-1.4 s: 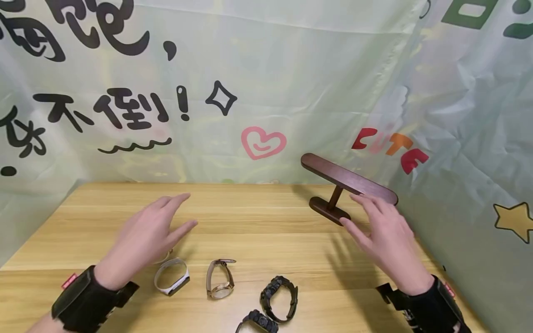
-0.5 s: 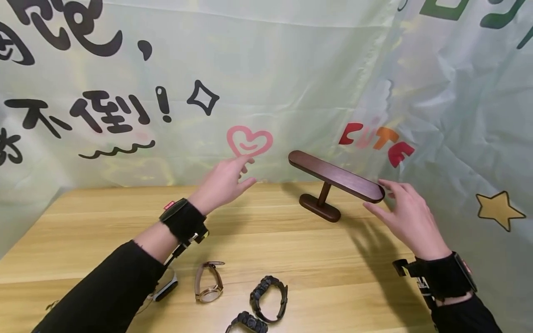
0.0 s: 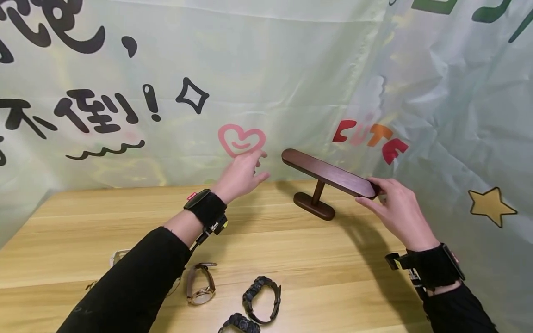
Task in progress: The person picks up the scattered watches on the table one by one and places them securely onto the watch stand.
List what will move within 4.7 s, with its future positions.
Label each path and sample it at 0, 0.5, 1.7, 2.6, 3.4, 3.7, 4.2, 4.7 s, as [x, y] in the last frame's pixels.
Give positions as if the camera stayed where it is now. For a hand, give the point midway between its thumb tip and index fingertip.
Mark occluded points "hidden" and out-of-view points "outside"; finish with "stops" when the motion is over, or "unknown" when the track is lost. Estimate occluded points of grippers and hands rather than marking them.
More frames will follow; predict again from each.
dark wooden T-shaped watch stand: [325, 174] [317, 176] [268, 178] [223, 181] [212, 183] stops
left hand: [272, 165] [279, 164] [235, 172] [183, 183] [171, 185] stops
right hand: [368, 190] [360, 191] [312, 185] [269, 181] [259, 180] stops

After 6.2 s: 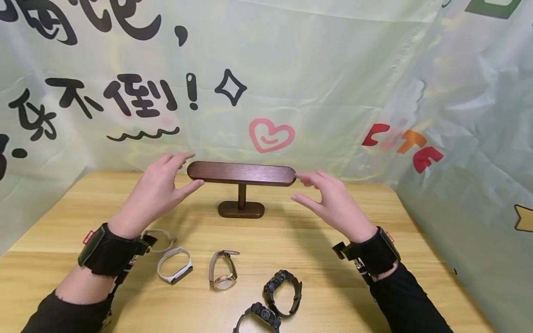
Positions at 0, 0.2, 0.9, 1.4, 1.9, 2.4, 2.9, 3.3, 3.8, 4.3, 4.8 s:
black digital sports watch: [282, 292] [282, 292] [282, 292] [282, 292] [282, 291] [281, 286] [275, 266] [273, 255] [273, 247] [275, 245] [277, 245]
left hand: [201, 168] [204, 171] [225, 192] [242, 215] [251, 230] [252, 234] [253, 235] [260, 239] [266, 241] [275, 245] [281, 246]
right hand: [299, 188] [302, 201] [304, 250] [296, 271] [293, 282] [293, 279] [286, 256] [286, 244] [286, 237] [287, 233] [291, 231]

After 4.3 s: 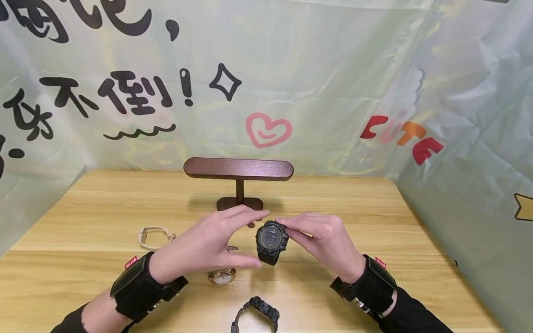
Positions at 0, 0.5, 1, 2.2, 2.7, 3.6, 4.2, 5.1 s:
black digital sports watch: [272, 240] [273, 240] [273, 240] [270, 242] [266, 238] [242, 212] [226, 197] [203, 183]
left hand: [271, 240] [276, 241] [277, 242] [274, 246] [269, 241] [245, 214] [226, 198] [201, 187]
right hand: [284, 228] [287, 226] [288, 226] [285, 227] [284, 227] [287, 203] [295, 175] [287, 172]

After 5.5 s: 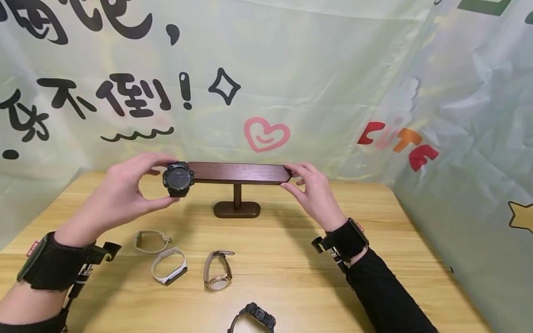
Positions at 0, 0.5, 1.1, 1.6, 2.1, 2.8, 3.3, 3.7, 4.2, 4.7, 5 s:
black digital sports watch: [177, 179] [165, 169] [175, 169] [187, 170] [195, 172] [206, 172] [216, 173] [223, 173] [227, 174] stops
left hand: [179, 182] [168, 171] [178, 173] [190, 175] [198, 176] [208, 178] [218, 179] [226, 179] [231, 180] stops

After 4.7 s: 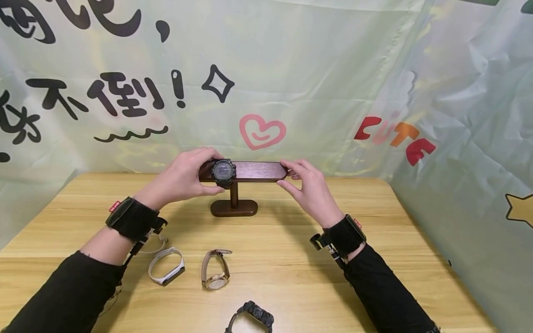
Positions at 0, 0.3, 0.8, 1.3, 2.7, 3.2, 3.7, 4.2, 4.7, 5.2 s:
left hand: [226, 178] [227, 177] [227, 176] [223, 177] [195, 204] [197, 228] [196, 244] [215, 260] [216, 267] [219, 273]
right hand: [284, 173] [284, 173] [284, 173] [283, 173] [269, 184] [258, 198] [250, 215] [247, 223] stops

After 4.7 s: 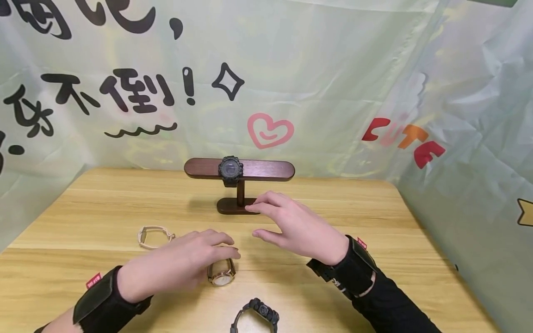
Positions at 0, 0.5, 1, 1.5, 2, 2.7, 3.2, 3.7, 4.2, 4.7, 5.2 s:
gold watch with white dial and brown strap: [222, 273] [225, 273] [225, 273] [224, 272] [225, 261] [224, 221] [225, 214] [230, 218] [234, 222] [236, 225] [239, 224]
left hand: [223, 264] [226, 269] [228, 271] [225, 272] [230, 264] [229, 225] [229, 220] [231, 226] [232, 232] [235, 236] [233, 227]
right hand: [254, 223] [254, 224] [254, 224] [255, 224] [256, 223] [257, 212] [252, 211] [246, 217] [243, 225] stops

